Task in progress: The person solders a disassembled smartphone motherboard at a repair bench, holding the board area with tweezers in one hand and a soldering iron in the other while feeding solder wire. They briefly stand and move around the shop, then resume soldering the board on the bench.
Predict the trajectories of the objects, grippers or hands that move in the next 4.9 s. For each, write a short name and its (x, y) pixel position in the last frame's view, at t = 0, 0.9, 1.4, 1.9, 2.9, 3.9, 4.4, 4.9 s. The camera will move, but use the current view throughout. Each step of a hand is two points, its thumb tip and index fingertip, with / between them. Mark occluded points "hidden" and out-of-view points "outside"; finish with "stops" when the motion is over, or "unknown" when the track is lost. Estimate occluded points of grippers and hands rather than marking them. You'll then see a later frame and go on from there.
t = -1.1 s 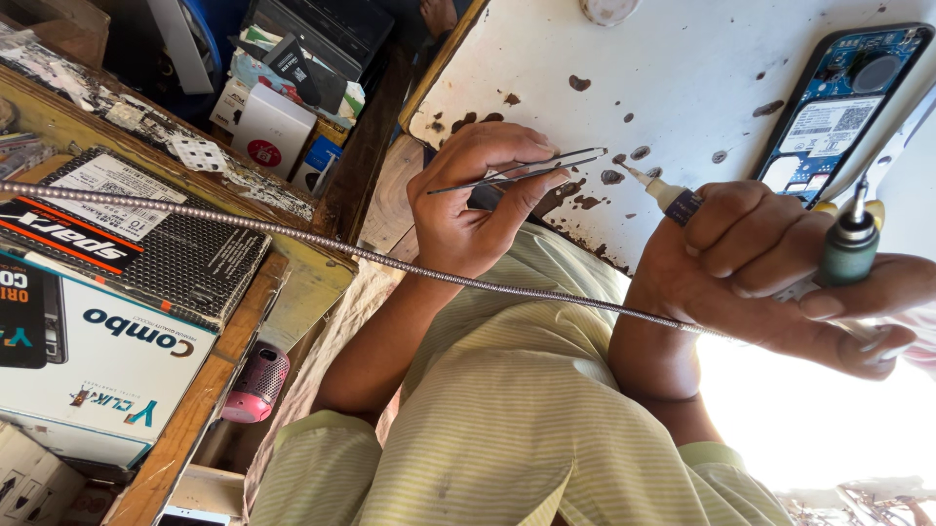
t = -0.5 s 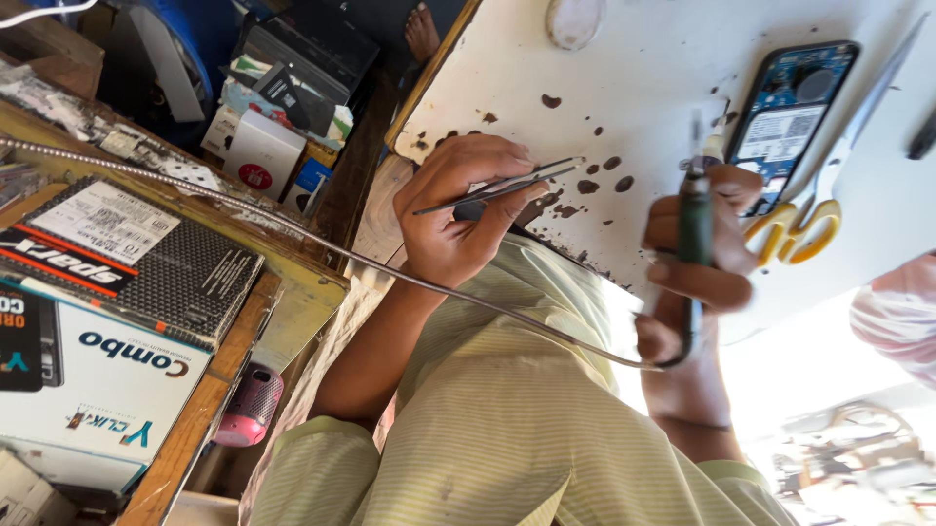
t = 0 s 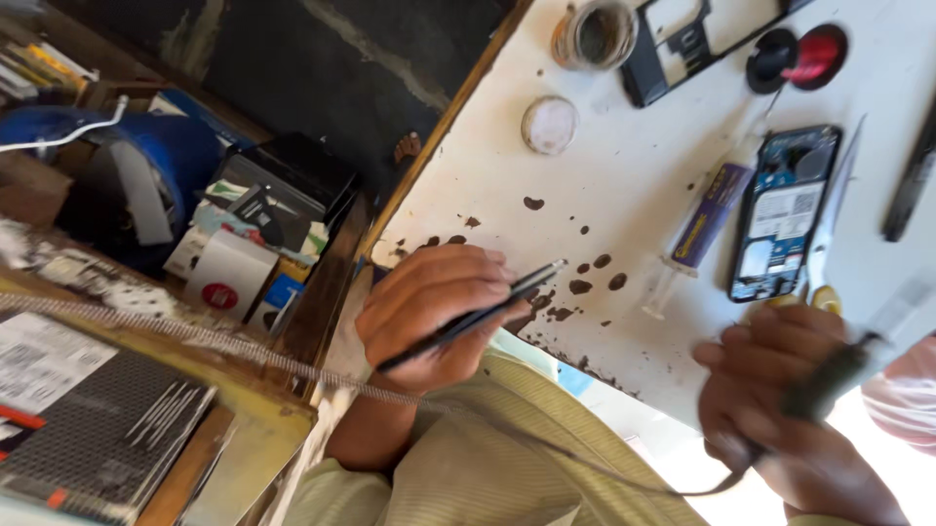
metal tweezers: (471, 317) (445, 288) (442, 304) (440, 304) (437, 306) (427, 297) stops
green-handled soldering iron: (826, 380) (600, 333) (606, 332) (607, 334) (623, 330) (611, 335) stops
left hand: (529, 302)/(500, 284) (489, 282)/(464, 273) (493, 294)/(466, 282) unknown
right hand: (681, 377)/(712, 375) (597, 350)/(620, 335) (605, 342)/(618, 339) (608, 338)/(616, 336) (631, 357)/(636, 324) (604, 346)/(589, 341) stops

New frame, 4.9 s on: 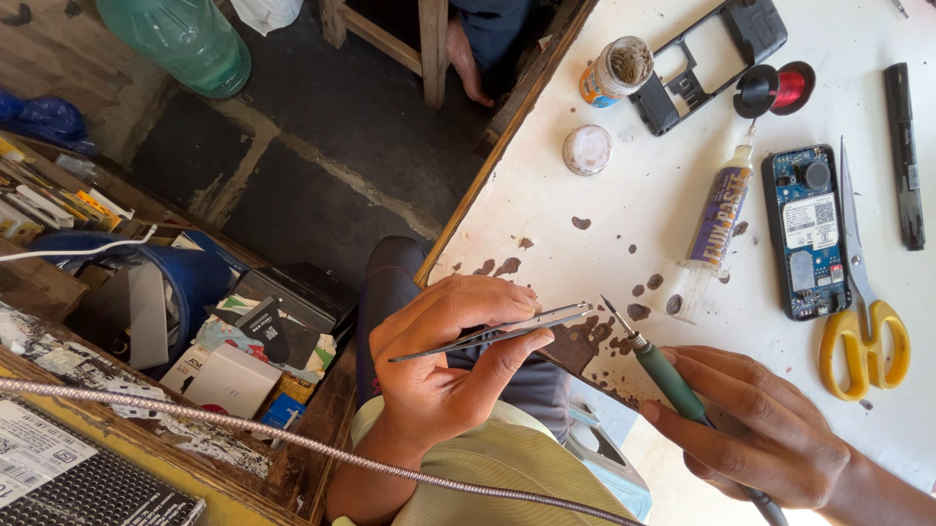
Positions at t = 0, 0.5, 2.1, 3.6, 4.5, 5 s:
metal tweezers: (490, 333) (490, 333) hidden hidden (487, 323) (486, 314)

